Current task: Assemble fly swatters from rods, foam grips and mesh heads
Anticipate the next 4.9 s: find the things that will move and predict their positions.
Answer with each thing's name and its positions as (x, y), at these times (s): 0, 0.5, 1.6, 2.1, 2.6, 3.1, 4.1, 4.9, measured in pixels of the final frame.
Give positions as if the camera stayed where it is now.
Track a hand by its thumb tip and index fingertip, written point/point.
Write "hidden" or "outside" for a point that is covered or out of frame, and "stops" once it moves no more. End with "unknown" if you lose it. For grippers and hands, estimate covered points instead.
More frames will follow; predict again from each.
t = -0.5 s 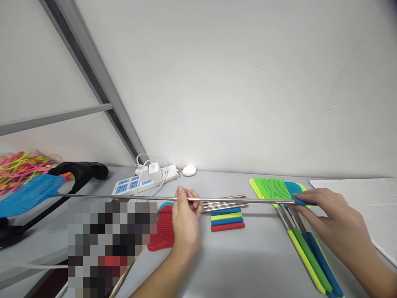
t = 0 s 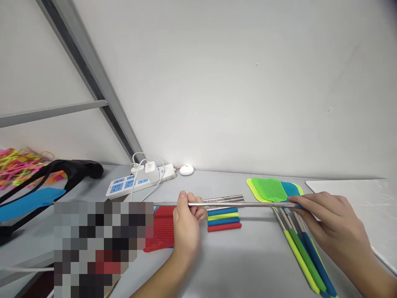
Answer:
blue fly swatter: (167, 204) (158, 217) (193, 198) (186, 213) (217, 201) (226, 199) (227, 236) (312, 204)
left hand: (184, 189)/(188, 211) (212, 204)/(218, 232) (172, 182)/(179, 202) (195, 197)/(200, 219) (176, 185)/(190, 200) (171, 188)/(186, 191) (220, 214)/(256, 243) (214, 203)/(231, 218)
right hand: (299, 205)/(291, 201) (269, 229)/(263, 222) (306, 198)/(301, 195) (277, 222)/(269, 215) (294, 206)/(290, 200) (295, 208)/(290, 201) (244, 258)/(247, 296) (317, 217)/(312, 208)

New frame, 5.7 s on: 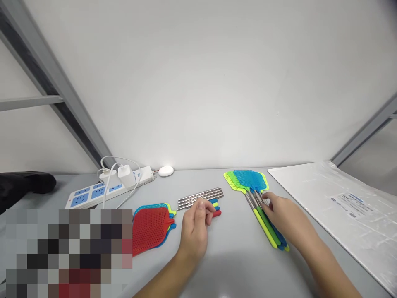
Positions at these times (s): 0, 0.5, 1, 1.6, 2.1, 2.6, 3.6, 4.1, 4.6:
steel telescopic rod: (200, 194) (200, 194) (197, 195) (270, 199) (281, 211) (270, 216) (251, 205) (251, 213) (227, 221)
red foam grip: (216, 214) (216, 214) (219, 222) (222, 232) (227, 230) (233, 227) (231, 225) (233, 228) (215, 240)
left hand: (201, 200)/(213, 214) (241, 245)/(233, 256) (225, 224)/(219, 227) (228, 235)/(219, 235) (228, 229)/(238, 219) (244, 246)/(244, 219) (234, 232)/(233, 239) (238, 235)/(235, 241) (208, 221)/(211, 200)
right hand: (265, 202)/(263, 200) (210, 190)/(207, 195) (204, 192)/(202, 195) (257, 196)/(261, 200) (285, 211)/(261, 208) (282, 220)/(267, 217) (247, 208)/(239, 217) (257, 208)/(251, 211) (228, 209)/(229, 225)

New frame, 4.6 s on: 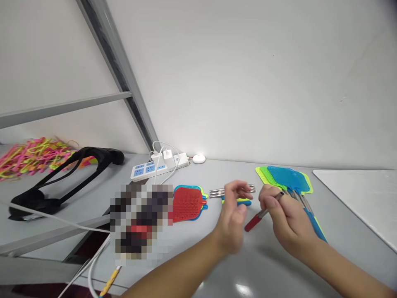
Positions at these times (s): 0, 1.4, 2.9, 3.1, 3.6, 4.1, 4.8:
steel telescopic rod: (267, 209) (269, 200) (257, 219) (259, 219) (291, 194) (288, 194) (250, 209)
red foam grip: (253, 223) hidden hidden hidden (292, 208) (289, 220) hidden
red mesh swatter head: (187, 204) (187, 204) (188, 205) (189, 202) (242, 197) (251, 183) (204, 170)
left hand: (244, 205)/(247, 187) (268, 205)/(280, 202) (183, 223)/(188, 225) (181, 220)/(189, 224) (240, 176)/(253, 175) (229, 180)/(255, 185) (213, 172)/(225, 179)
right hand: (267, 199)/(267, 214) (260, 203)/(246, 213) (247, 221)/(241, 223) (250, 222)/(243, 225) (271, 198)/(268, 184) (273, 189)/(272, 203) (249, 211)/(242, 214)

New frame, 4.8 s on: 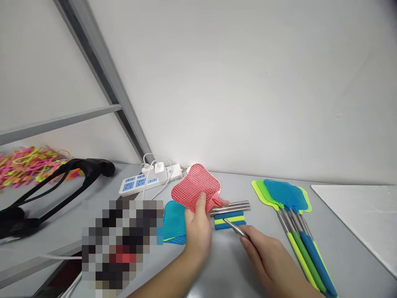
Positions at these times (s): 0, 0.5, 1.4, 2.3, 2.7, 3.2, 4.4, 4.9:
steel telescopic rod: (244, 236) (248, 232) (250, 234) (238, 223) (241, 227) (254, 238) (244, 224) (224, 194)
red foam grip: hidden hidden hidden (248, 233) (247, 235) (278, 293) (317, 245) (351, 218)
red mesh swatter head: (197, 188) (202, 192) (213, 189) (196, 186) (202, 182) (228, 193) (152, 203) (89, 175)
left hand: (205, 194)/(218, 201) (210, 197)/(219, 202) (228, 203)/(240, 210) (209, 192)/(221, 200) (214, 192)/(228, 201) (246, 216)/(264, 230) (246, 219)/(254, 226) (156, 172)/(178, 183)
right hand: (244, 240)/(236, 241) (248, 235)/(233, 214) (247, 232)/(236, 238) (242, 234)/(242, 244) (245, 229)/(242, 249) (247, 227)/(255, 255) (255, 232)/(256, 236) (290, 208)/(298, 215)

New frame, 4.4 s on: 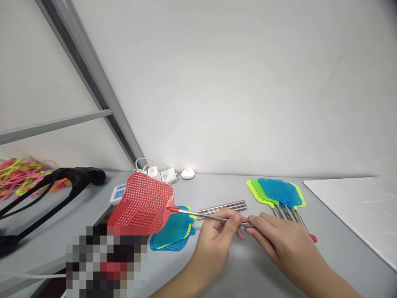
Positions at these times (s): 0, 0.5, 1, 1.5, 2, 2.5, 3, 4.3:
steel telescopic rod: (239, 223) (217, 193) (190, 206) (198, 212) (208, 194) (193, 193) (176, 191) (220, 199)
red foam grip: (309, 238) (338, 208) (320, 216) (323, 210) (339, 202) (281, 200) (284, 199) (299, 202)
red mesh swatter head: (142, 205) (73, 176) (57, 188) (52, 213) (50, 187) (37, 180) (45, 168) (91, 195)
left hand: (240, 217)/(248, 223) (147, 174)/(170, 184) (204, 194)/(212, 216) (207, 196)/(208, 223) (181, 178)/(182, 197) (179, 177)/(181, 195) (180, 176)/(182, 196) (141, 183)/(157, 190)
right hand: (250, 230)/(251, 234) (282, 203)/(290, 210) (259, 220)/(255, 206) (263, 214)/(270, 220) (280, 199)/(285, 205) (274, 203)/(274, 201) (276, 200)/(277, 202) (280, 207)/(301, 214)

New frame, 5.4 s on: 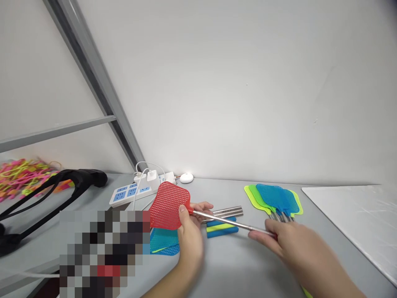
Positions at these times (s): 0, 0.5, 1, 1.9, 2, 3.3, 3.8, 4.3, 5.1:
steel telescopic rod: (239, 225) (239, 245) (232, 240) (292, 224) (292, 223) (287, 222) stops
red foam grip: (278, 238) (262, 245) (244, 252) (310, 256) (309, 255) hidden outside stops
red mesh swatter head: (169, 206) (194, 217) (186, 201) (272, 190) (271, 189) (271, 194) stops
steel telescopic rod: (223, 209) (223, 209) (223, 209) (223, 209) (223, 209) (198, 214) (239, 224) (256, 274) (252, 273)
blue foam grip: (222, 232) (222, 232) (222, 232) (222, 232) (222, 232) (225, 243) (247, 259) (215, 214) (217, 219)
left hand: (183, 204)/(199, 211) (213, 224)/(233, 239) (201, 208)/(216, 223) (239, 239)/(229, 255) (239, 241)/(230, 257) (260, 282)/(246, 275) (245, 269)/(239, 263) (205, 205)/(204, 210) (209, 206)/(207, 214)
right hand: (252, 229)/(275, 246) (231, 250)/(251, 264) (236, 247)/(231, 245) (303, 229)/(296, 230) (301, 231)/(298, 233) (220, 209)/(221, 212) (264, 217)/(268, 214) (285, 252)/(290, 260) (265, 265)/(269, 280)

